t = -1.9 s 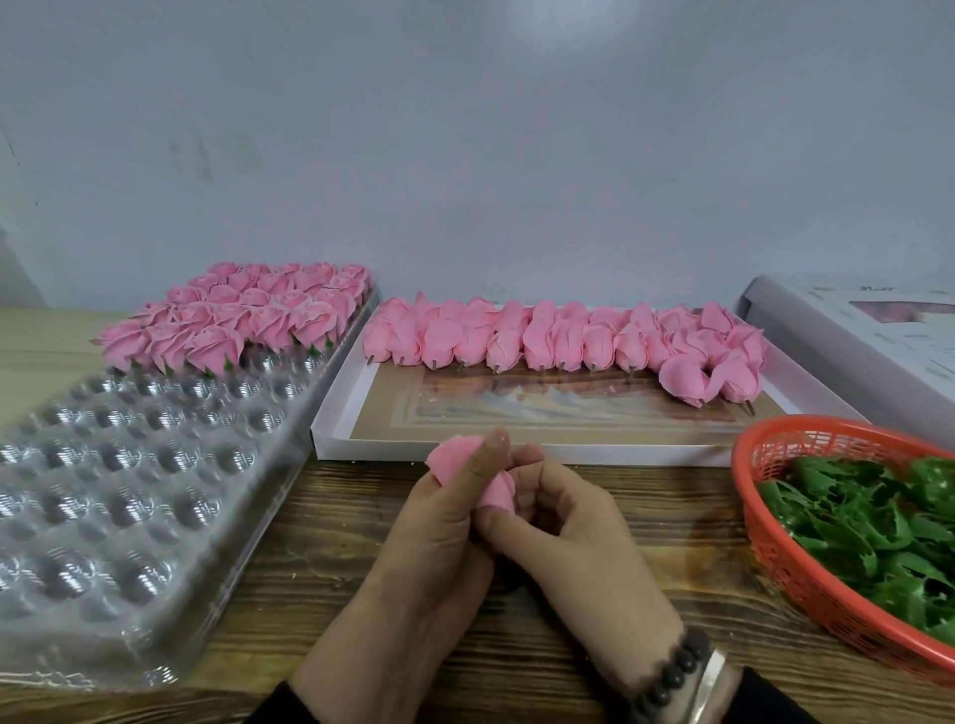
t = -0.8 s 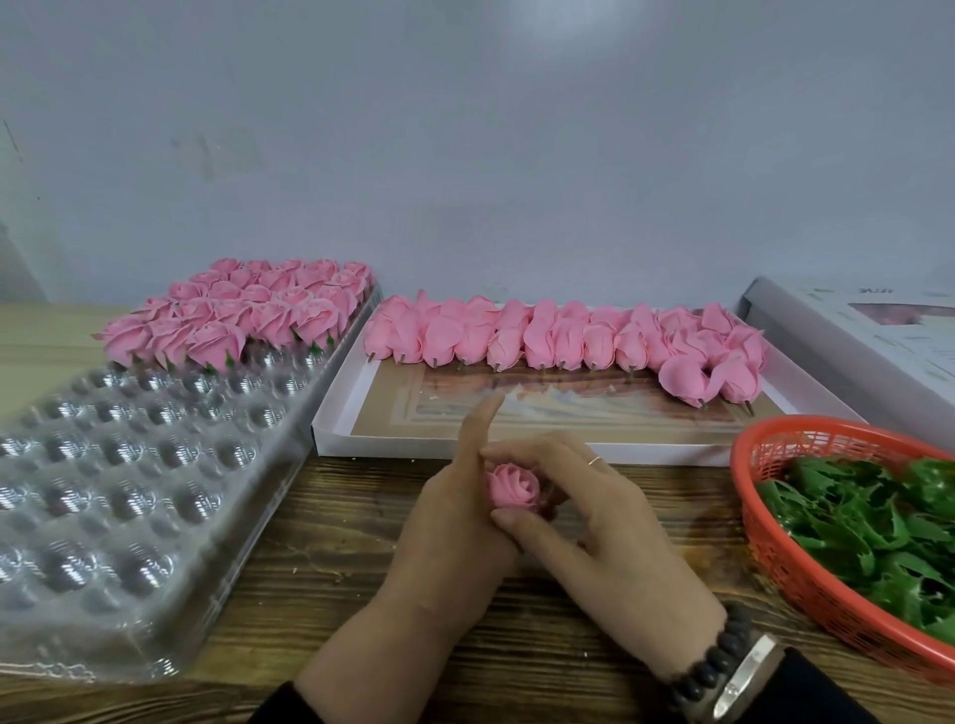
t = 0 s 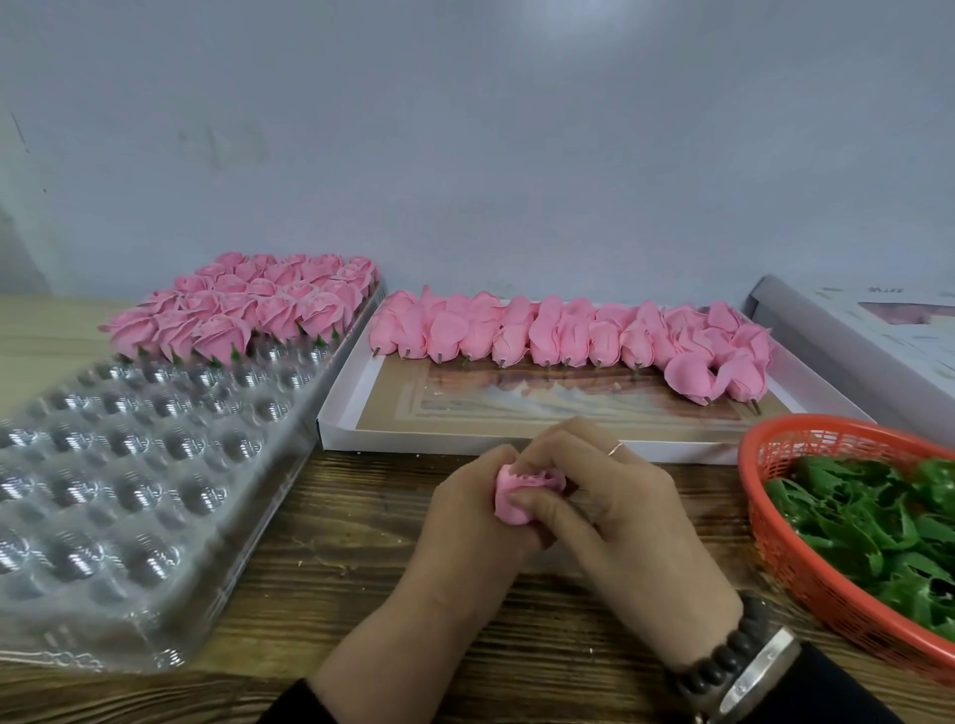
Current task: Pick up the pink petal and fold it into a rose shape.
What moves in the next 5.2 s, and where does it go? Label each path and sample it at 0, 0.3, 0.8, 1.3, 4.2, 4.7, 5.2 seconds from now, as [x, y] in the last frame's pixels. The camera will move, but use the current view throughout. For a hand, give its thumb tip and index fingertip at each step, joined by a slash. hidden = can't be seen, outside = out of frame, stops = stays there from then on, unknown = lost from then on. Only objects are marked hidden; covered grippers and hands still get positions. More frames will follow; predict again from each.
pink foam rose: [524, 491] [502, 469] [470, 457] [468, 467] [527, 475] [529, 472] [546, 477]
left hand: [567, 514]/[560, 486] [573, 474]/[569, 481] [535, 436]/[539, 438] [537, 425]/[526, 469] unknown
right hand: [508, 491]/[502, 487] [540, 455]/[525, 408] [496, 505]/[504, 506] [484, 520]/[496, 544] [532, 465]/[546, 466] [535, 463]/[547, 467] [536, 455]/[551, 458]

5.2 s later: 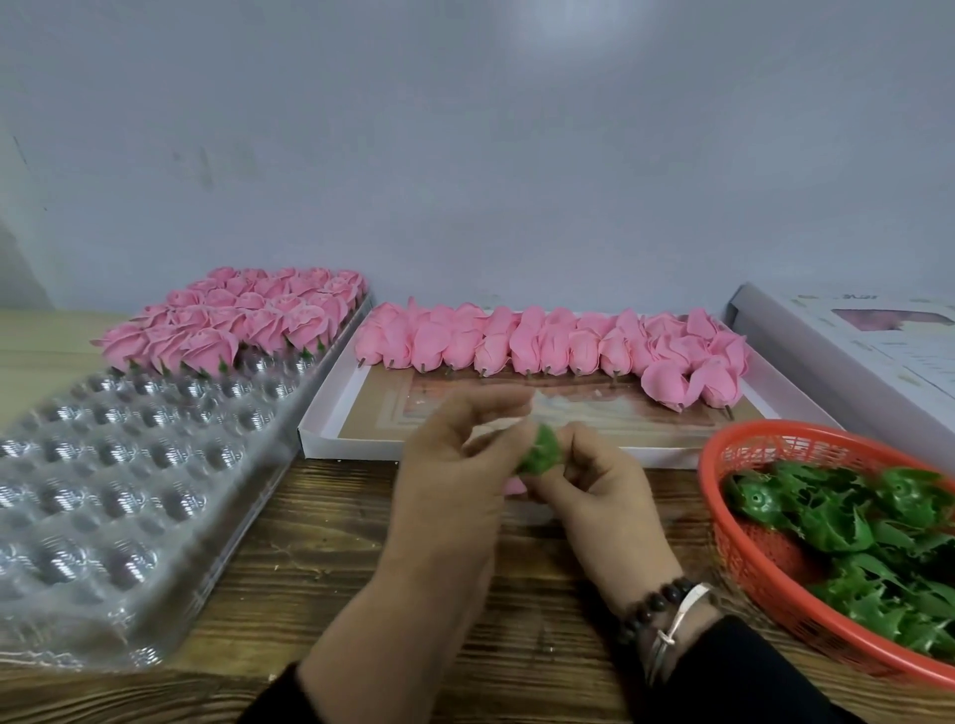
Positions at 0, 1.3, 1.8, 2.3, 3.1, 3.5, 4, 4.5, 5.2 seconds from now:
pink foam rose: [515, 482] [508, 457] [511, 480] [510, 470] [481, 518] [420, 465] [444, 473] [440, 471] [482, 496]
green plastic calyx: [539, 449] [470, 454] [476, 483] [482, 475] [470, 487] [464, 494] [475, 507] [466, 511] hidden
left hand: [550, 433]/[548, 404] [447, 439]/[484, 423] [461, 462]/[511, 458] [481, 471]/[530, 460] [525, 512]/[538, 522] [491, 431]/[496, 431] [483, 441]/[520, 455] [504, 450]/[529, 458] [511, 500]/[484, 377]
right hand: [506, 461]/[519, 464] [514, 460]/[523, 461] [522, 482]/[524, 493] [514, 471]/[513, 473] [472, 502]/[457, 501] [452, 524]/[477, 475] [437, 519]/[455, 492] [447, 523]/[457, 517] [462, 514]/[452, 452]

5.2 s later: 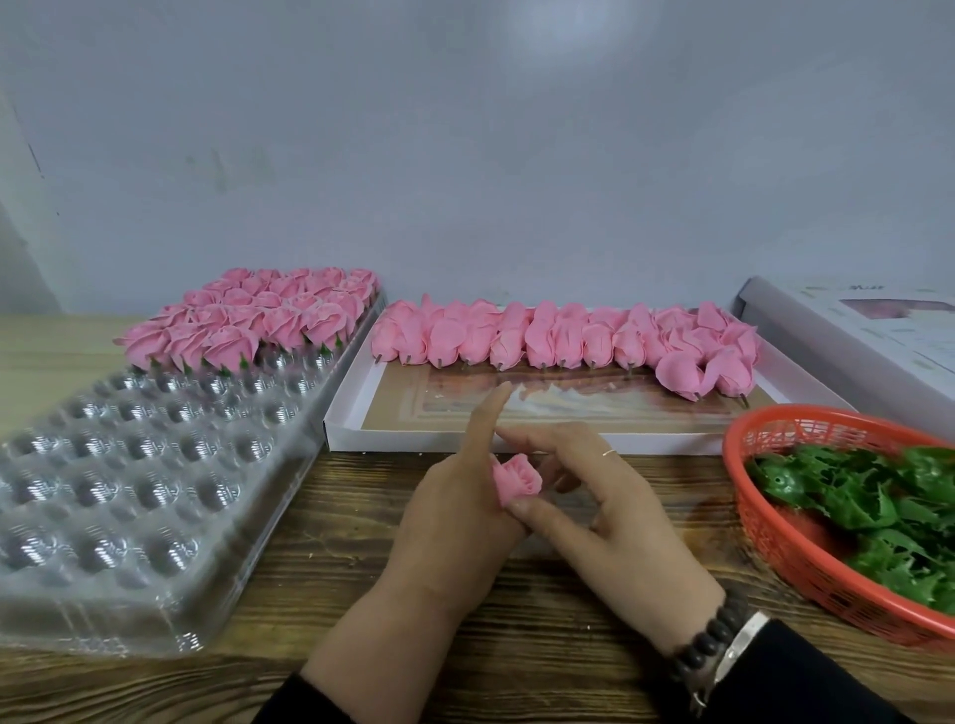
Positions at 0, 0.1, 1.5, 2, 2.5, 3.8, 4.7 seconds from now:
pink foam rose: [516, 479] [518, 483] [560, 441] [555, 449] [547, 453] [449, 447] [476, 445]
green plastic calyx: hidden hidden [517, 455] [509, 454] [502, 454] [493, 476] [498, 505]
left hand: [540, 485]/[512, 365] [541, 489]/[513, 364] [528, 490]/[539, 436] [534, 478]/[578, 444] [549, 480]/[566, 436] [514, 424]/[523, 412] [546, 450]/[553, 449]
right hand: [499, 496]/[490, 434] [500, 508]/[487, 446] [565, 441]/[574, 430] [554, 452]/[563, 437] [549, 457]/[562, 452] [494, 508]/[511, 451] [499, 494]/[500, 465]

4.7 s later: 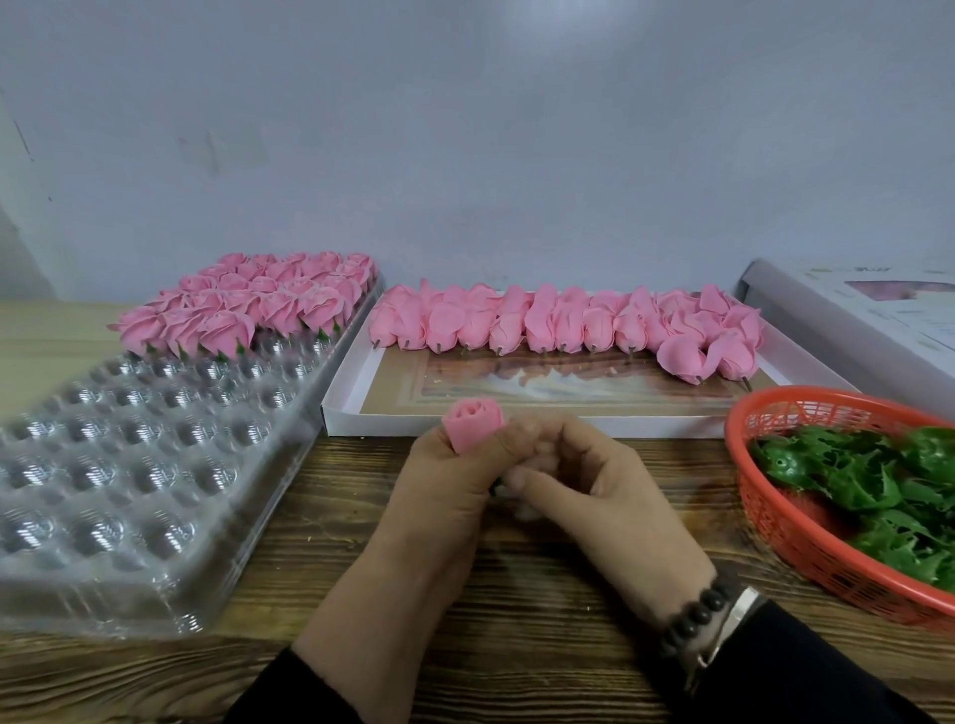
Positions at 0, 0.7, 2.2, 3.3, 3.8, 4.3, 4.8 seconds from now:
pink foam rose: [475, 427] [533, 454] [535, 464] [547, 463] [534, 467] stops
left hand: [545, 431]/[553, 431] [580, 503]/[549, 412] [559, 470]/[578, 479] [556, 462]/[583, 461] [576, 450]/[584, 466] [564, 474]/[599, 449] [549, 448]/[578, 470]
right hand: [498, 477]/[499, 447] [521, 456]/[528, 444] [478, 465]/[466, 440] [492, 441]/[464, 419] [534, 410]/[488, 386] [482, 462]/[437, 452] [523, 418]/[481, 444]

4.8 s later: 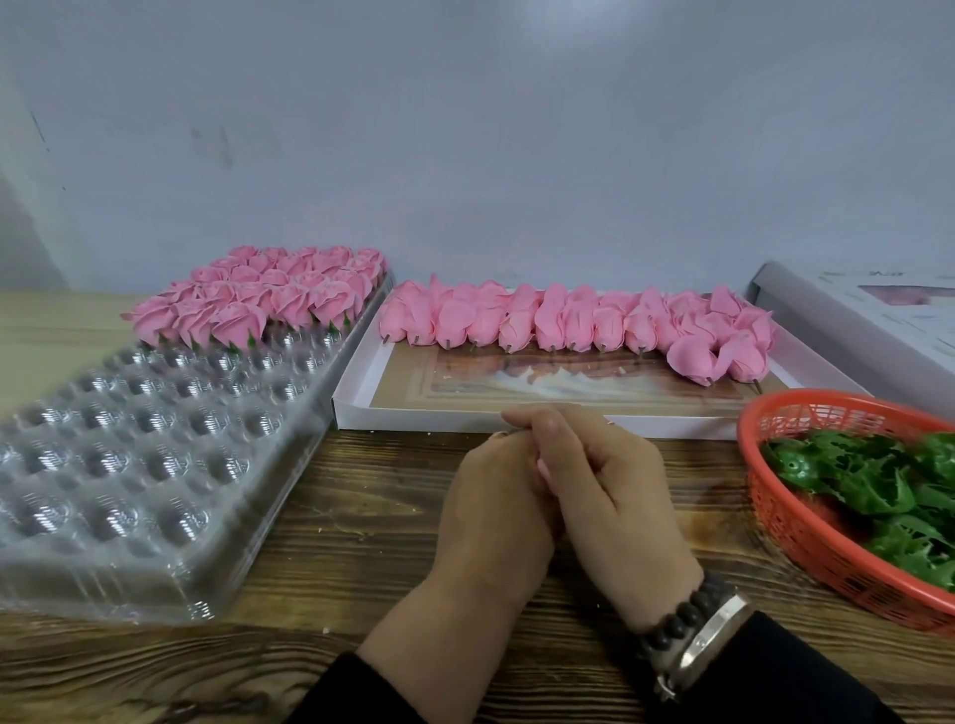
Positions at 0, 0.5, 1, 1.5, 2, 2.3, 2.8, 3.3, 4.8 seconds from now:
pink foam rose: [543, 470] [559, 461] [581, 458] [558, 457] [581, 460] [567, 479] [546, 473] hidden [457, 413]
left hand: [560, 445]/[590, 468] [590, 476]/[599, 495] [580, 432]/[590, 433] [597, 475]/[605, 501] [585, 443]/[604, 443] [598, 513]/[610, 542] [581, 452]/[598, 488] [582, 488]/[616, 501] [523, 397]/[528, 407]
right hand: [539, 414]/[494, 439] [492, 481]/[485, 398] [515, 422]/[491, 427] [508, 484]/[487, 408] [521, 428]/[483, 427] [495, 467]/[470, 459] [540, 438]/[510, 400] [501, 453]/[459, 458] [513, 461]/[526, 420]

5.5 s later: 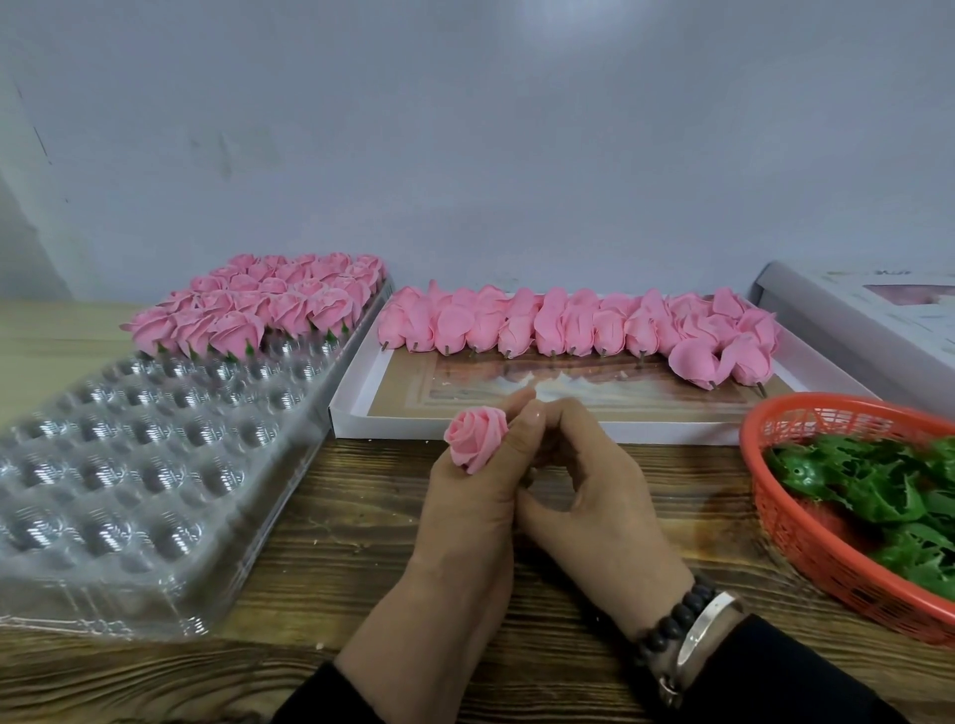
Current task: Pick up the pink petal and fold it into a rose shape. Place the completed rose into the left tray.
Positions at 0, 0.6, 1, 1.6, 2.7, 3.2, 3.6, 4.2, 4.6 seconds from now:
pink foam rose: [477, 437] [508, 424] [499, 431] [378, 322] [289, 313] [290, 314] [291, 317] [289, 312] [300, 315]
left hand: [541, 421]/[540, 389] [568, 446]/[509, 388] [544, 455]/[524, 430] [423, 339]/[403, 320] [301, 339]/[282, 310] [296, 346]/[275, 318] [298, 350]/[281, 327] [295, 330]/[269, 294] [468, 389]/[478, 397]
right hand: [497, 481]/[497, 436] [510, 483]/[526, 428] [510, 490]/[517, 446] [511, 455]/[517, 420] [515, 450]/[502, 430] [516, 452]/[499, 436] [515, 452]/[497, 445] stops

